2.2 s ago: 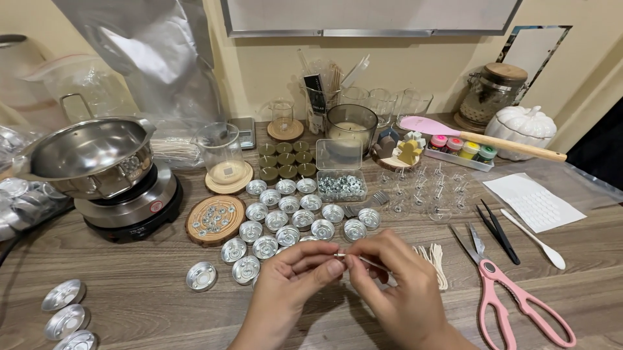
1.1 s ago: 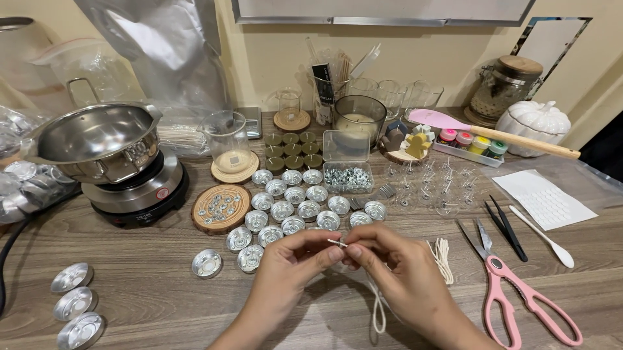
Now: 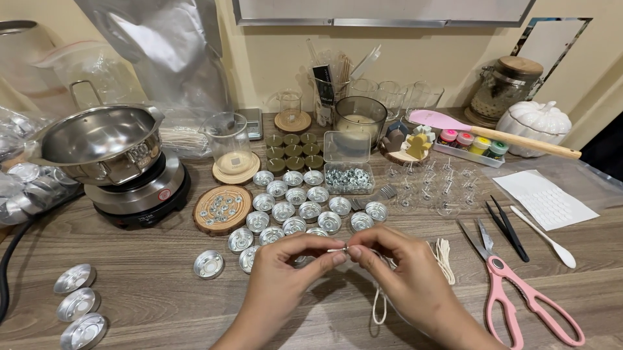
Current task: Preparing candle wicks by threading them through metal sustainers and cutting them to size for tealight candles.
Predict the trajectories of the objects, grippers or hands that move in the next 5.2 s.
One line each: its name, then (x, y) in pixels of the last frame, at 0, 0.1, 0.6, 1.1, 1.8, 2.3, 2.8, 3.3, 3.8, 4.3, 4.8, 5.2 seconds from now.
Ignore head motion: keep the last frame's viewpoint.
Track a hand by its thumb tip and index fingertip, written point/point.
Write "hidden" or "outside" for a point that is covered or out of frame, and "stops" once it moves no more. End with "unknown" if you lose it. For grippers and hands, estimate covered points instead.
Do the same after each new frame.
pink-handled scissors: (499, 269) (499, 269) (499, 269) (499, 269) (499, 269) (500, 274) (372, 299) (367, 292) (367, 291) (370, 293) (366, 290) (468, 265)
long white wick cord: (384, 292) (382, 291) (372, 290) (376, 291) (408, 275) stops
metal sustainer with short wick: (344, 250) (343, 251) (342, 249) (342, 250) (343, 251) (339, 246) (341, 246) (343, 247) (342, 248) (344, 251) (338, 246) (290, 225)
left hand: (338, 258)/(342, 245) (340, 262)/(344, 248) (336, 257)/(340, 248) (337, 259)/(341, 249) (339, 258)/(342, 250) (336, 255)/(339, 246) (341, 255)/(342, 244) (341, 256)/(343, 246) (341, 258)/(343, 250) (344, 260)/(347, 253) (339, 254)/(342, 247) (291, 229)/(290, 217)
right hand: (355, 254)/(351, 246) (353, 255)/(350, 248) (354, 256)/(347, 245) (354, 258)/(351, 251) (503, 298)/(526, 280) (519, 283)/(493, 258) (380, 344)/(375, 322) (365, 331)/(364, 308) (364, 329)/(367, 305) (374, 333)/(362, 309) (368, 330)/(363, 308) (482, 272)/(458, 268)

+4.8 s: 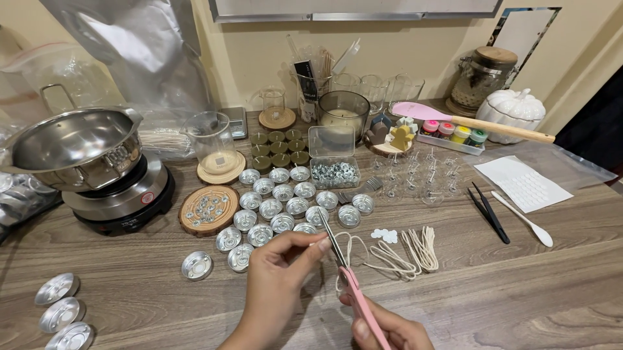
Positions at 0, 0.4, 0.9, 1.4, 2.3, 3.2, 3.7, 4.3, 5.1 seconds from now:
pink-handled scissors: (352, 283) (452, 255) (474, 252) (465, 258) (465, 252) stops
metal sustainer with short wick: (322, 240) (272, 222) hidden hidden hidden hidden hidden hidden hidden
left hand: (323, 248)/(326, 241) (274, 225)/(272, 214) (202, 188)/(197, 181) (208, 200)/(200, 187) (328, 246)/(324, 236) (334, 259)/(332, 254) (335, 249)/(333, 243) (323, 242)/(327, 222) (257, 196)/(255, 179)
right hand: (356, 321)/(351, 301) (465, 260)/(443, 257) (492, 258)/(482, 256) (473, 291)/(486, 256) (471, 262)/(479, 232) (437, 186)/(436, 178) (439, 176)/(433, 185) (442, 208)/(450, 189) (437, 202)/(437, 191)

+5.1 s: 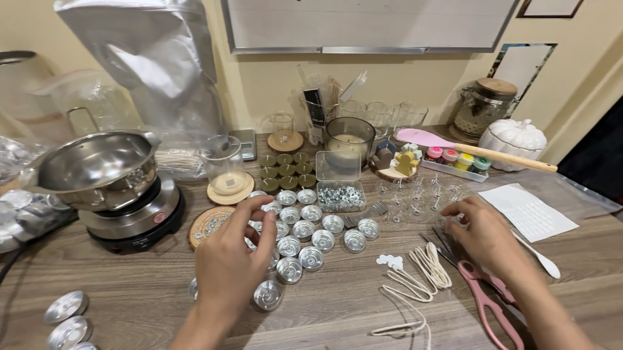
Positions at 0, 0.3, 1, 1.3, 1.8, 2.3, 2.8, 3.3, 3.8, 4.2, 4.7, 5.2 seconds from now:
left hand: (271, 217)/(269, 200) (249, 208)/(246, 200) (251, 206)/(261, 215) (263, 216)/(261, 211) (263, 219)/(262, 209) (270, 219)/(267, 217) (270, 221)/(269, 216) (272, 221)/(269, 220) (227, 196)/(235, 195) (239, 205)/(246, 205) (256, 210)/(259, 213) (262, 214)/(264, 215)
right hand: (445, 225)/(445, 214) (441, 224)/(443, 215) (435, 216)/(434, 210) (422, 221)/(423, 216) (421, 225)/(423, 218) (419, 226)/(419, 219) (418, 228)/(418, 221) (417, 227)/(418, 221) (370, 229)/(365, 222) (326, 195)/(322, 190) (319, 194)/(319, 188) (324, 192)/(323, 189)

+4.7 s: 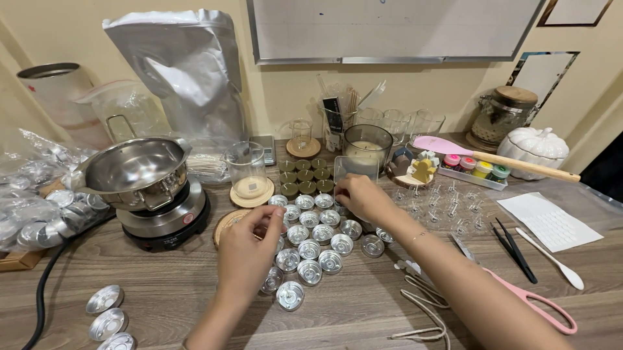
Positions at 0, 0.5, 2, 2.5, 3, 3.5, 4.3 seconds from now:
long white wick cord: (423, 295) (423, 295) (423, 295) (423, 295) (423, 295) (428, 307) (415, 307)
small bunch of metal wick sustainers: hidden hidden (348, 199) (364, 247) (364, 283) (371, 266) (371, 266)
left hand: (281, 213)/(283, 215) (286, 217)/(287, 217) (294, 224)/(293, 224) (297, 226)/(296, 225) (305, 228)/(303, 225) (362, 274)/(358, 271) (391, 301)/(390, 283)
right hand: (338, 199)/(338, 193) (343, 196)/(342, 194) (352, 202)/(348, 197) (367, 247)/(359, 244) (369, 284)/(362, 274) (446, 325)/(431, 318) (400, 294)/(393, 292)

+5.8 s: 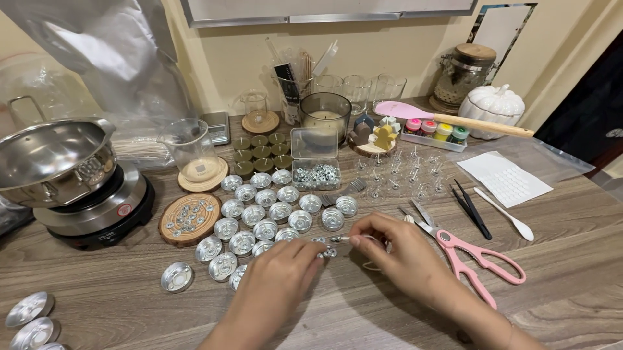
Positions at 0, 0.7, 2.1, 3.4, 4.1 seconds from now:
long white wick cord: (374, 258) (410, 233) (398, 226) (368, 244) (388, 229)
left hand: (319, 262)/(321, 250) (322, 250)/(327, 250) (331, 259)/(334, 242) (328, 255)/(330, 240) (330, 260)/(334, 244)
right hand: (353, 242)/(349, 235) (350, 245)/(347, 239) (346, 252)/(345, 242) (340, 256)/(336, 238) (344, 256)/(341, 246)

